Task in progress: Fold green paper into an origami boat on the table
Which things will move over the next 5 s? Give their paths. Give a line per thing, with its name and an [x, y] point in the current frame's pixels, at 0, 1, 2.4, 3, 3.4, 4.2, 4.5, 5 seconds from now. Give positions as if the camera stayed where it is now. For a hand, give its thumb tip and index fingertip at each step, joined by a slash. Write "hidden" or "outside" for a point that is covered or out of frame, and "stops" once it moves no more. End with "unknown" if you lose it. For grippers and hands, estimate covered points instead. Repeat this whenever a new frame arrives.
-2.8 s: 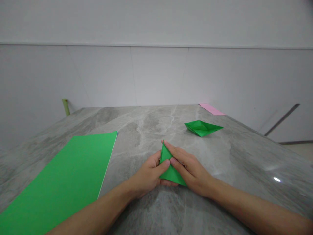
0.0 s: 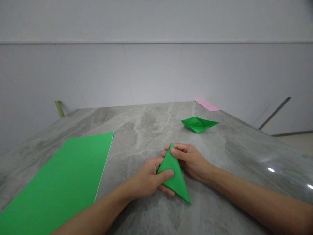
folded green origami paper: [173, 175] [167, 162] [169, 156] [168, 155] [168, 156] [169, 168] [169, 170] [172, 182]
left hand: [178, 174]/[177, 176] [167, 156]/[165, 159] [168, 158]/[164, 163] [164, 153]/[162, 163] [165, 153]/[163, 165] [166, 157]/[167, 170] [167, 158]/[169, 172] [173, 166]/[169, 184]
right hand: [170, 150]/[166, 151] [169, 153]/[167, 159] [170, 152]/[176, 159] [169, 153]/[178, 161] [173, 150]/[181, 165] [170, 158]/[178, 172] [169, 158]/[179, 172] [169, 159]/[182, 171]

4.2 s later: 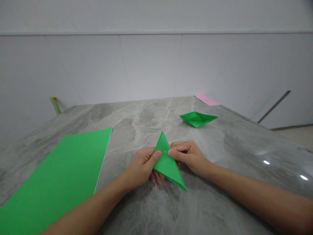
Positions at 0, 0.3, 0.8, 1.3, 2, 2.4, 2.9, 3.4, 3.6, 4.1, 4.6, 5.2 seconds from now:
folded green origami paper: [167, 163] [168, 164] [170, 176] [167, 180] [168, 179] [165, 166] [162, 159] [160, 156] [161, 155] [161, 155] [157, 152] [163, 160]
left hand: [164, 151]/[165, 165] [165, 152]/[167, 166] [171, 160]/[167, 178] [168, 163]/[160, 174] [169, 160]/[164, 172] [163, 151]/[158, 166] [158, 147]/[155, 161] [163, 151]/[160, 162] [162, 150]/[159, 168] [162, 149]/[159, 170] [165, 152]/[166, 166] [167, 161]/[162, 180]
right hand: [168, 152]/[176, 166] [167, 153]/[177, 166] [167, 153]/[180, 165] [167, 152]/[178, 165] [170, 145]/[181, 161] [165, 151]/[179, 162] [163, 156]/[176, 166] [165, 158]/[174, 167] [166, 155]/[174, 166] [168, 155]/[175, 170] [167, 154]/[178, 166] [167, 155]/[178, 168]

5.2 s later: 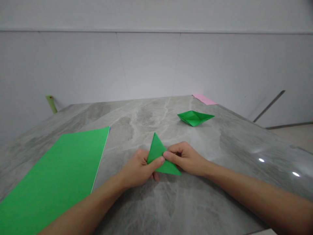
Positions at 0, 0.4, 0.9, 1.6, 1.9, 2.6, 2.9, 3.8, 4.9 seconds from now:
folded green origami paper: [160, 158] [150, 146] [151, 146] [161, 176] [161, 184] [166, 173] [165, 162] [164, 169] [161, 151]
left hand: [164, 159]/[159, 177] [154, 141]/[153, 162] [155, 143]/[154, 160] [167, 166]/[165, 176] [169, 172]/[168, 184] [164, 161]/[158, 183] [162, 155]/[160, 174] [160, 159]/[153, 172] [162, 160]/[163, 143]
right hand: [164, 153]/[175, 165] [165, 156]/[172, 168] [168, 157]/[179, 169] [164, 173]/[175, 182] [163, 172]/[176, 183] [172, 141]/[179, 158] [163, 153]/[172, 168] [162, 161]/[175, 171] [168, 140]/[174, 158]

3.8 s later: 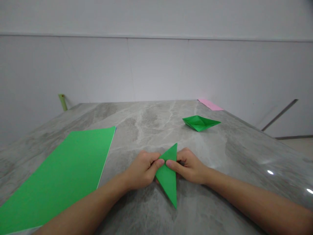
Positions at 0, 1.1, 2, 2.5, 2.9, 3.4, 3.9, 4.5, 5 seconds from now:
folded green origami paper: [168, 172] [166, 154] [161, 141] [160, 147] [162, 143] [159, 139] [159, 163] [168, 162] [165, 159]
left hand: [165, 162]/[156, 174] [167, 163]/[168, 146] [154, 139]/[156, 141] [163, 148]/[163, 147] [153, 137]/[153, 136] [151, 139]/[152, 138] [161, 153]/[160, 164] [167, 156]/[162, 169] [163, 151]/[161, 165]
right hand: [167, 164]/[179, 175] [173, 143]/[179, 162] [171, 150]/[173, 160] [164, 162]/[171, 173] [167, 156]/[173, 169] [170, 146]/[177, 156] [171, 147]/[177, 155] [167, 154]/[179, 167] [164, 158]/[178, 169]

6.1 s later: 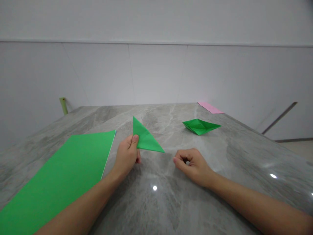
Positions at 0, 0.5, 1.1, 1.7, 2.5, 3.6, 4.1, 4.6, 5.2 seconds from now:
folded green origami paper: [144, 138] [164, 162] [164, 164] [164, 163] [164, 157] [164, 153] [166, 158] [168, 158] [166, 163]
left hand: [141, 136]/[140, 149] [166, 160]/[166, 150] [172, 170]/[170, 143] [172, 171]/[171, 143] [157, 157]/[166, 142] [169, 165]/[157, 135] [170, 168]/[167, 158] [166, 158]/[165, 157] [164, 158]/[158, 170]
right hand: [172, 159]/[182, 169] [168, 158]/[170, 165] [167, 165]/[163, 155] [167, 164]/[161, 148] [173, 152]/[164, 144] [172, 159]/[166, 138] [169, 156]/[166, 157] [169, 156]/[173, 161] [168, 158]/[167, 161]

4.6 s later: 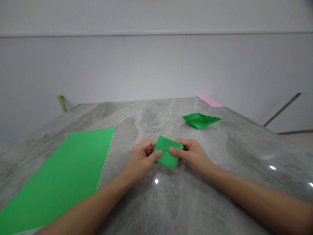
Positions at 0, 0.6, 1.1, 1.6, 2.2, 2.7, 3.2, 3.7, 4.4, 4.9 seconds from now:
folded green origami paper: [167, 152] [165, 157] [169, 173] [170, 175] [165, 164] [161, 158] [166, 160] [165, 151] [167, 160] [170, 179]
left hand: [165, 152]/[164, 151] [163, 152]/[157, 164] [168, 166]/[160, 177] [168, 165]/[159, 177] [160, 153]/[153, 167] [155, 147]/[149, 162] [165, 161]/[156, 175] [165, 157]/[160, 172] [169, 167]/[154, 185] [170, 168]/[161, 179]
right hand: [168, 150]/[173, 155] [167, 152]/[166, 154] [164, 162]/[170, 166] [166, 154]/[179, 165] [165, 159]/[171, 167] [165, 157]/[168, 167] [167, 151]/[172, 158] [163, 160]/[168, 172] [172, 148]/[180, 166] [172, 158]/[186, 173]

